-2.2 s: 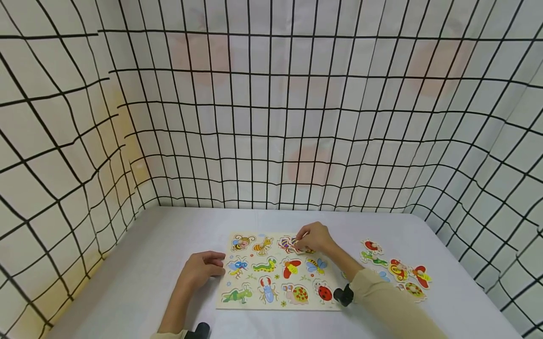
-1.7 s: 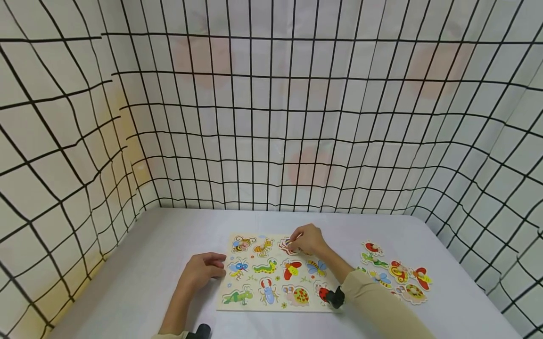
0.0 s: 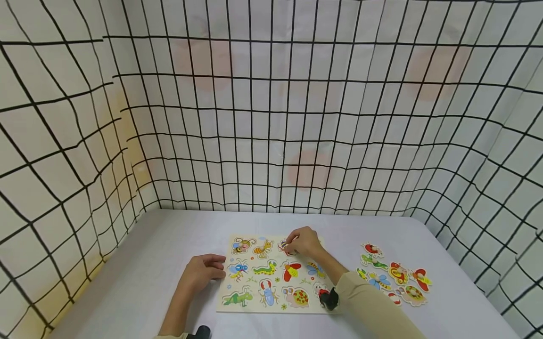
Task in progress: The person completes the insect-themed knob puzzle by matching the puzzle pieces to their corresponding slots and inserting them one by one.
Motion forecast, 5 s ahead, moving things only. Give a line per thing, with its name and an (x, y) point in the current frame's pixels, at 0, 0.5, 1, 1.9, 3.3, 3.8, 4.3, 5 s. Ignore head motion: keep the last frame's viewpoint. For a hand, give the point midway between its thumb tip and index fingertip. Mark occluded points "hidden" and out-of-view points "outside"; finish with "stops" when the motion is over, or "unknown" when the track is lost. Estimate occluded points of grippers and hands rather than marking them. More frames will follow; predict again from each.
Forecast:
right hand: (290, 246) (290, 245) (290, 246) (290, 246) (322, 235) (346, 236) (373, 240) (399, 253)

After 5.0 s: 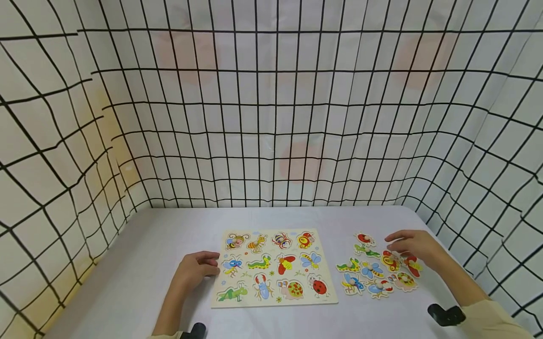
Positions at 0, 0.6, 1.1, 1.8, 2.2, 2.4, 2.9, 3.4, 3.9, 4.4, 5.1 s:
red and yellow round bug puzzle piece: (391, 260) (391, 260) (391, 260) (391, 260) (391, 259) (390, 259) (385, 253) (362, 245) (341, 243) (327, 241) (307, 241)
right hand: (390, 242) (393, 252) (393, 255) (391, 257) (392, 257) (392, 255) (388, 248) (363, 242) (343, 240) (328, 238) (315, 237)

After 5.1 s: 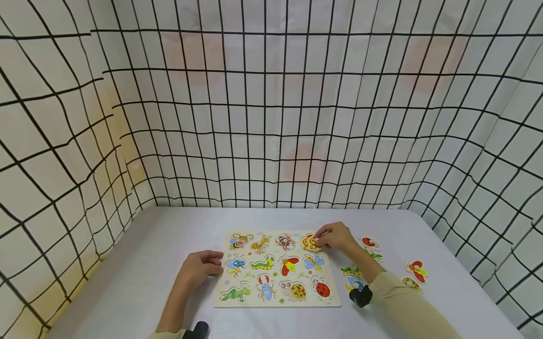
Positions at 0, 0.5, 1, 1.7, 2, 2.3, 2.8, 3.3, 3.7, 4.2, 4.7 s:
right hand: (319, 240) (314, 239) (313, 239) (312, 240) (312, 240) (312, 240) (312, 240) (312, 240) (313, 240) (318, 238) (331, 245)

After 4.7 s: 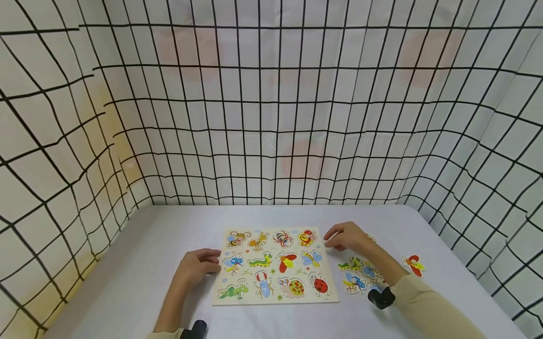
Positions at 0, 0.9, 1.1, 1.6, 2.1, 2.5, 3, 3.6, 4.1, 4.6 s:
blue fly puzzle piece: (355, 282) (355, 282) (355, 282) (354, 283) (353, 283) (352, 283) (344, 274) (319, 261) (301, 257) (282, 254)
right hand: (328, 242) (350, 269) (353, 275) (355, 281) (354, 281) (353, 279) (344, 269) (320, 257) (302, 251) (285, 250)

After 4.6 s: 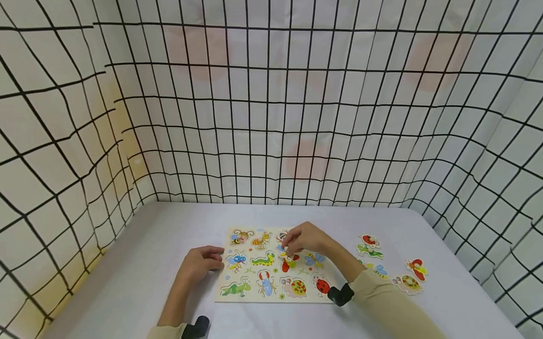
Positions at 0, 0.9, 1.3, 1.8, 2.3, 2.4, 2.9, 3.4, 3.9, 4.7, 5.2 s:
blue fly puzzle piece: (287, 253) (253, 258) (242, 259) (238, 261) stops
right hand: (288, 250) (255, 253) (249, 255) (245, 258) (241, 259) (240, 260) (238, 262) (238, 262) (238, 263) (259, 255) (277, 249)

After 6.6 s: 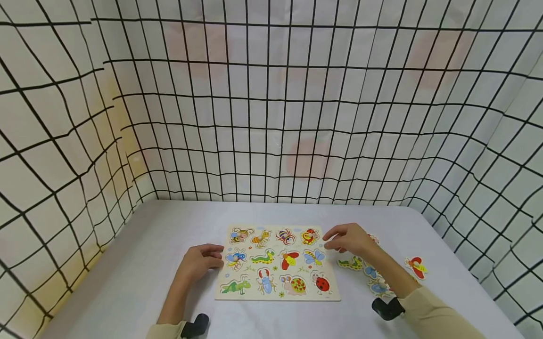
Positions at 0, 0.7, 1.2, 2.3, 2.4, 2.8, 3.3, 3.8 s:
green caterpillar puzzle piece: (350, 265) (350, 265) (350, 265) (350, 264) (350, 264) (350, 264) (342, 258) (323, 254)
right hand: (328, 242) (347, 251) (353, 259) (352, 262) (352, 262) (352, 261) (345, 257) (327, 252)

